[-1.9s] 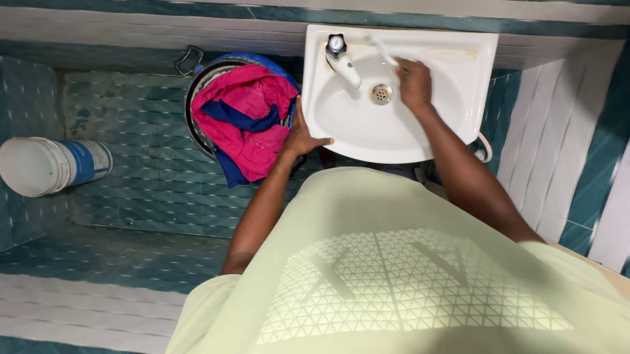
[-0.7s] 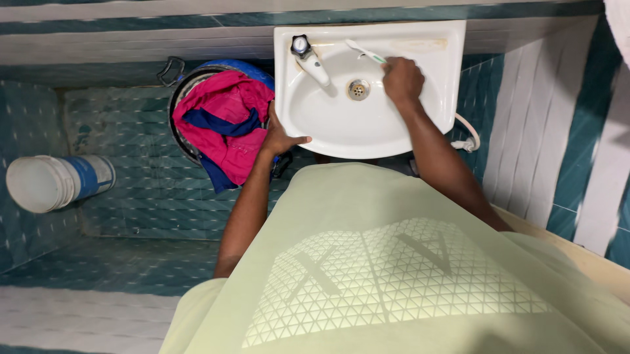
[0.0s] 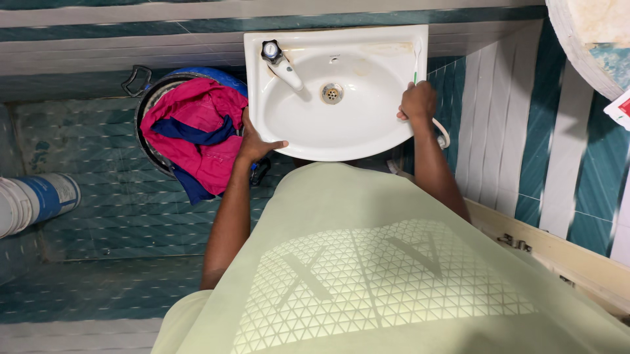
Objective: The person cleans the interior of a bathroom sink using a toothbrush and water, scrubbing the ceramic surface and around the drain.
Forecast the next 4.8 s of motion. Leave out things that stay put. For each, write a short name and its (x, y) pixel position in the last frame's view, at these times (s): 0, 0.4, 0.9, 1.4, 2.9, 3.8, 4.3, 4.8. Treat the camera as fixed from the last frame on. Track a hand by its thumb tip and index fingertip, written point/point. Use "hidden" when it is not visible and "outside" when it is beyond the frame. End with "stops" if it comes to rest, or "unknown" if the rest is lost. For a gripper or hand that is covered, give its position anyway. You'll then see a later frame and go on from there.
white and green toothbrush: (416, 67) (376, 52) (367, 53) (323, 50) (282, 89) (267, 71) (307, 39) (302, 42)
left hand: (285, 144)/(247, 106) (284, 142)/(245, 106) (285, 139)/(249, 106) (281, 134)/(250, 108) (287, 127)/(256, 105) (285, 127)/(256, 106) (272, 95)/(243, 87) (268, 85)/(250, 81)
right hand: (407, 82)/(404, 94) (381, 69)/(378, 73) (366, 69)/(367, 83) (339, 57)/(342, 66) (287, 97)/(291, 115) (269, 79)/(272, 99) (318, 50)/(322, 63) (306, 43)/(313, 44)

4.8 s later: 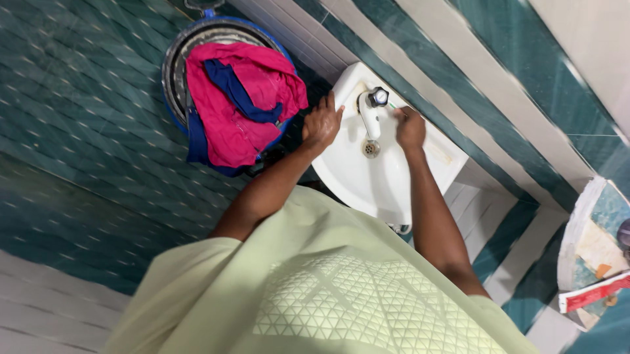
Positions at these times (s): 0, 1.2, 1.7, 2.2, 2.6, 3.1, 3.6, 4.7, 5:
white and green toothbrush: (392, 106) (385, 137) (417, 129) (405, 133) (400, 117) (389, 118) (394, 117) (389, 145) (394, 159)
right hand: (395, 111)/(397, 115) (393, 146)/(388, 152) (427, 136)/(427, 144) (407, 136)/(414, 135) (397, 116)/(400, 114) (391, 119)/(397, 117) (400, 117)/(404, 115) (394, 148)/(401, 156) (400, 165)/(402, 174)

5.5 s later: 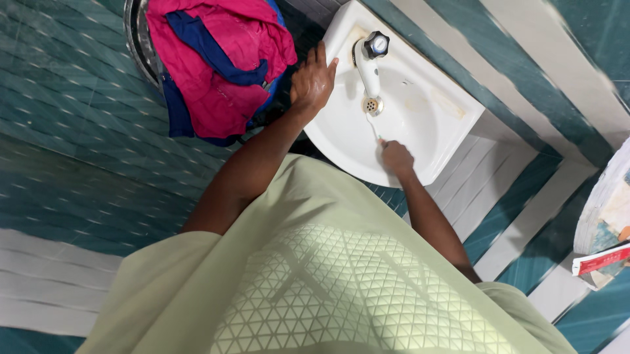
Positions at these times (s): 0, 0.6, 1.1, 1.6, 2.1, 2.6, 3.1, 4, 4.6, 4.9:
white and green toothbrush: (376, 133) (362, 133) (366, 139) (404, 163) (381, 164) (358, 163) (364, 158) (369, 153) (370, 164) (387, 167)
right hand: (384, 141)/(387, 148) (370, 136)/(372, 141) (374, 144)/(379, 153) (407, 165)/(412, 175) (386, 167)/(386, 172) (368, 181)/(368, 173) (365, 168)/(365, 165) (370, 166)/(369, 162) (376, 167)/(378, 167) (393, 171)/(392, 169)

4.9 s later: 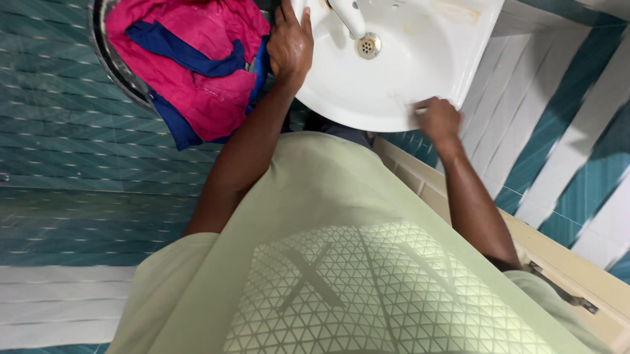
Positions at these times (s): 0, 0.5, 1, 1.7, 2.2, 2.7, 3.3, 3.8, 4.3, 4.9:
white and green toothbrush: (409, 108) (412, 108) (397, 111) (419, 84) (474, 64) (426, 55) (397, 23) (405, 13) (405, 24) (406, 55)
left hand: (308, 13)/outside (309, 11)/outside (307, 11)/outside (301, 9)/outside (298, 6)/outside (296, 5)/(275, 8) (297, 2)/(274, 5) outside outside/(270, 5) outside/(266, 1)
right hand: (417, 111)/(416, 109) (427, 109)/(427, 106) (404, 119)/(398, 112) (427, 89)/(430, 84) (465, 80)/(463, 79) (414, 48)/(404, 50) (393, 20)/(386, 22) (398, 16)/(390, 19) (401, 27)/(391, 35) (402, 54)/(393, 57)

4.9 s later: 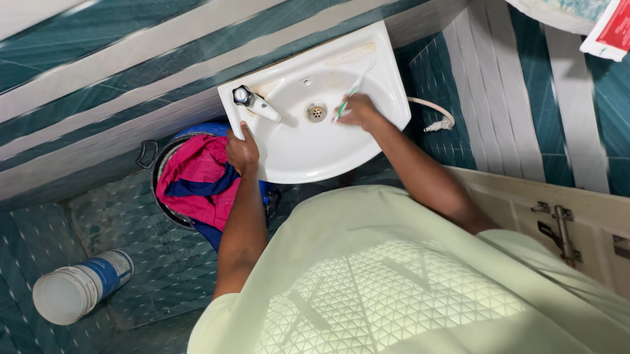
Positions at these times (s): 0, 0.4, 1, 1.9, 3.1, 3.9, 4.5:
white and green toothbrush: (352, 91) (367, 108) (365, 109) (409, 99) (409, 99) (416, 100) (392, 87)
right hand: (348, 94)/(345, 99) (361, 112)/(357, 112) (359, 116)/(352, 117) (409, 106)/(415, 118) (414, 103)/(426, 118) (424, 97)/(441, 106) (397, 84)/(420, 86)

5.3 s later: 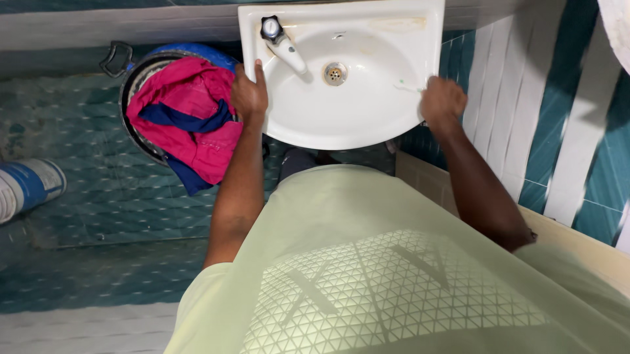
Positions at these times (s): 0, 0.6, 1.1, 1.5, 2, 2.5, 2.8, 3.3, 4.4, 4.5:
white and green toothbrush: (413, 89) (389, 98) (337, 90) (324, 76) (357, 43) (355, 32) (352, 32) (339, 43) (352, 73) (350, 83)
right hand: (424, 96)/(431, 95) (396, 109)/(400, 114) (341, 93)/(349, 99) (330, 81)/(337, 83) (363, 46)/(374, 39) (363, 31)/(373, 22) (360, 31)/(368, 23) (343, 43)/(349, 33) (361, 73)/(370, 72) (361, 86)/(364, 79)

